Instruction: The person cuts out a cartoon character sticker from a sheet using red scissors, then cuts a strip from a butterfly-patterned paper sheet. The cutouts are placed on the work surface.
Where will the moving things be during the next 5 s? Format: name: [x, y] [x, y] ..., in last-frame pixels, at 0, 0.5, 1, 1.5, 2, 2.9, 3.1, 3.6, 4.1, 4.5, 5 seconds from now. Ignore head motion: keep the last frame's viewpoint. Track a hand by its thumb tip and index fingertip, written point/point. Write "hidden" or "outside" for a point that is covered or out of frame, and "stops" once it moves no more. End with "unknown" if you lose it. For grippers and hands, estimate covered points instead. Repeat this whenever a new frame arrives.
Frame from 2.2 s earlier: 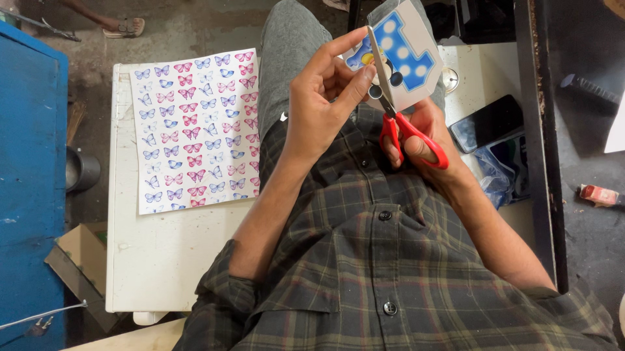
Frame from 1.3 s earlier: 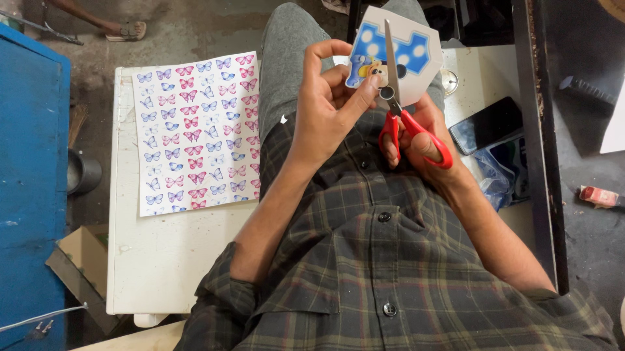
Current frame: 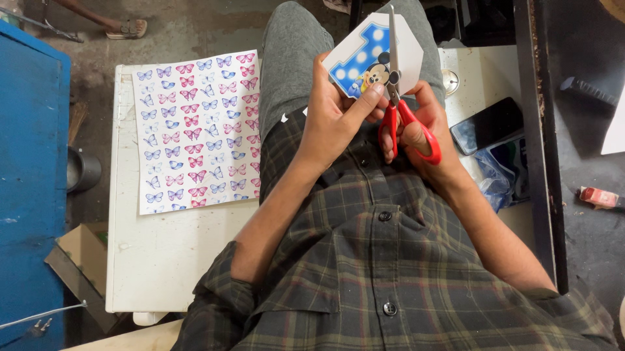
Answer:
red-handled scissors: [394, 95] [393, 95] [387, 98] [383, 98] [380, 103] [390, 104] [396, 103] [401, 109] [403, 125] stops
Mickey Mouse number one paper cutout: [373, 59] [372, 59] [363, 59] [360, 62] [358, 65] [366, 73] [374, 78] [380, 84] stops
left hand: [376, 87]/[353, 56] [373, 86]/[352, 57] [365, 87]/[343, 53] [362, 89]/[343, 54] [358, 90]/[339, 52] [354, 72]/[348, 62] [361, 85]/[356, 76] [368, 92]/[366, 78] [373, 98]/[376, 84] [376, 98]/[380, 94] [371, 97]/[376, 95]
right hand: [416, 131]/[395, 93] [410, 132]/[396, 95] [400, 136]/[396, 96] [398, 139]/[391, 100] [393, 143]/[392, 101] [402, 136]/[392, 98] [415, 137]/[390, 82] [420, 142]/[387, 77] [422, 137]/[394, 100] [415, 133]/[390, 87] [411, 139]/[393, 78]

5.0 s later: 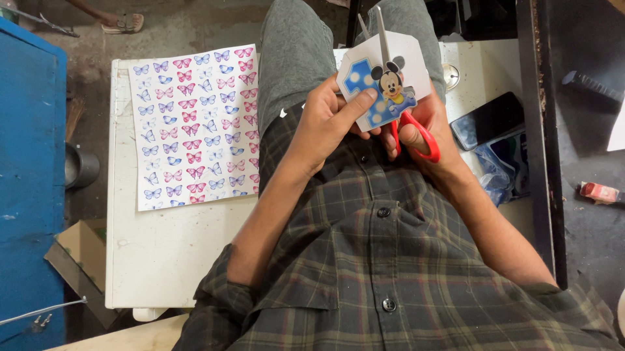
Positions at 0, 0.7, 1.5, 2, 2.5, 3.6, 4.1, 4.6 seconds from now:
red-handled scissors: [402, 116] [393, 119] [384, 103] stops
Mickey Mouse number one paper cutout: [382, 81] [373, 81] [360, 79] [352, 76] [364, 80] [352, 77] stops
left hand: [370, 92]/[375, 90] [362, 90]/[366, 88] [346, 84]/[344, 72] [345, 73]/[343, 56] [357, 81]/[358, 70] [345, 65]/[331, 38] [342, 60]/[327, 41] [338, 56]/[334, 43]
right hand: [411, 135]/[392, 72] [401, 134]/[394, 81] [394, 141]/[392, 91] [394, 141]/[390, 90] [400, 133]/[393, 87] [395, 141]/[391, 88] stops

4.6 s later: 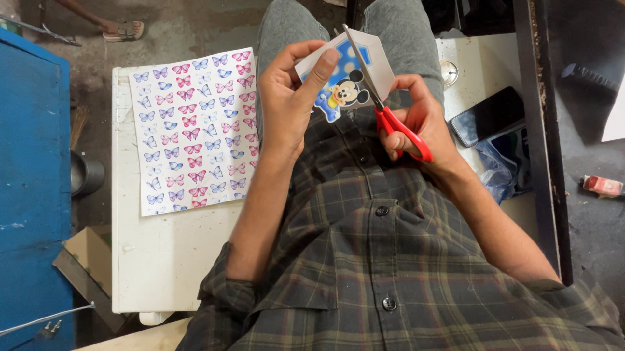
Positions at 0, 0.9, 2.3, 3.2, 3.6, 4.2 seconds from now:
red-handled scissors: [378, 103] [393, 110] [405, 111] [414, 126] [410, 128] [407, 128]
Mickey Mouse number one paper cutout: [346, 74] [365, 91] [380, 89] stops
left hand: [331, 57]/[328, 45] [350, 79]/[348, 81] [364, 88]/[359, 100] [372, 104]/[378, 101] [370, 103]/[374, 102] [364, 98]/[368, 101]
right hand: [392, 143]/[390, 90] [403, 146]/[385, 73] [415, 135]/[391, 84] [411, 139]/[390, 76] [402, 138]/[392, 77] [398, 138]/[393, 78]

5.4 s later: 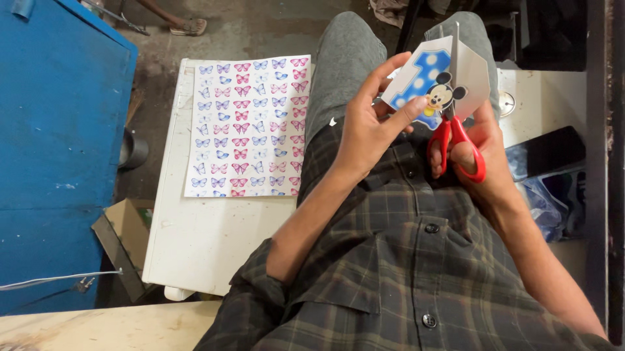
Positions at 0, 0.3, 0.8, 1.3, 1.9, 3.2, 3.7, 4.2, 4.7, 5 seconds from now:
Mickey Mouse number one paper cutout: [435, 81] [420, 72] [427, 68] [416, 76] [422, 82] [422, 88] [423, 87] [419, 88] [417, 87] [413, 85]
left hand: [422, 101]/[408, 58] [402, 84]/[392, 48] [421, 59]/[426, 56] [415, 67]/[412, 68] [426, 78]/[420, 73] [430, 85]/[425, 82] [432, 85]/[426, 82] [430, 84]/[423, 83] [428, 85]/[423, 84] [425, 84]/[421, 76]
right hand: [460, 152]/[453, 88] [457, 152]/[452, 100] [455, 142]/[448, 105] [449, 152]/[434, 126] [476, 150]/[456, 117] [466, 151]/[458, 103] [464, 148]/[459, 102] [457, 149]/[460, 103] [451, 150]/[462, 106] [449, 151]/[461, 108]

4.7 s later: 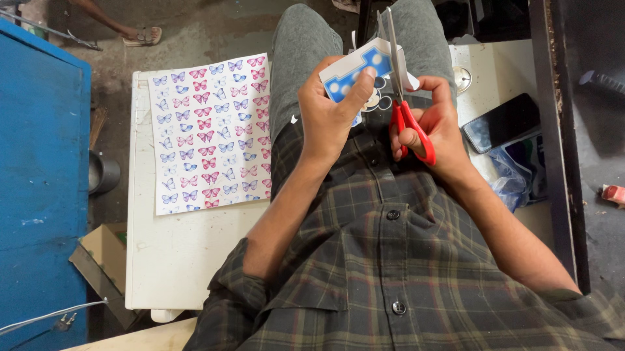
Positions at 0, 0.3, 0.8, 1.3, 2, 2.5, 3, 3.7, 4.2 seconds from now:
Mickey Mouse number one paper cutout: [360, 76] [356, 74] [354, 68] [353, 64] [347, 62] [355, 71] [352, 71] [351, 69] [361, 72]
left hand: [370, 73]/[366, 72] [367, 72]/[363, 64] [360, 68]/[321, 35] [355, 65]/[321, 24] [349, 61]/[317, 17] [359, 71]/[331, 30] [355, 70]/[330, 26] [355, 68]/[331, 28] [365, 72]/[341, 33]
right hand: [402, 136]/[411, 89] [401, 136]/[410, 90] [398, 136]/[413, 89] [404, 137]/[399, 101] [412, 129]/[379, 103] [418, 130]/[385, 114] [409, 131]/[385, 119] [405, 133]/[386, 121] [408, 129]/[390, 116]

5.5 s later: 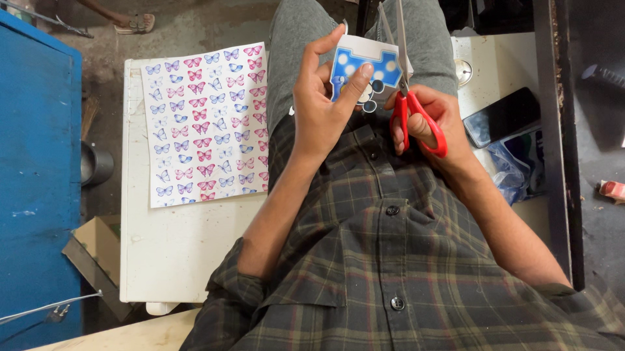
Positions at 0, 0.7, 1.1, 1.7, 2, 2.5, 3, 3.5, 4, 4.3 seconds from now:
Mickey Mouse number one paper cutout: [365, 71] [352, 52] [349, 31] [352, 44] [350, 43] [350, 43] [346, 42] [369, 32] [381, 35] [383, 33]
left hand: [368, 70]/[342, 28] [353, 55]/[307, 18] [359, 32]/[344, 23] [381, 62]/[356, 31] [379, 63]/[359, 38] [380, 63]/[361, 40] [376, 62]/[353, 34] [378, 62]/[347, 14] [380, 70]/outside [381, 65]/[351, 20]
right hand: [409, 118]/[390, 108] [403, 124]/[386, 109] [394, 125]/[380, 110] [401, 119]/[385, 109] [401, 122]/[385, 111] [395, 126]/[385, 111] [391, 127]/[384, 110] [411, 122]/[386, 107] stops

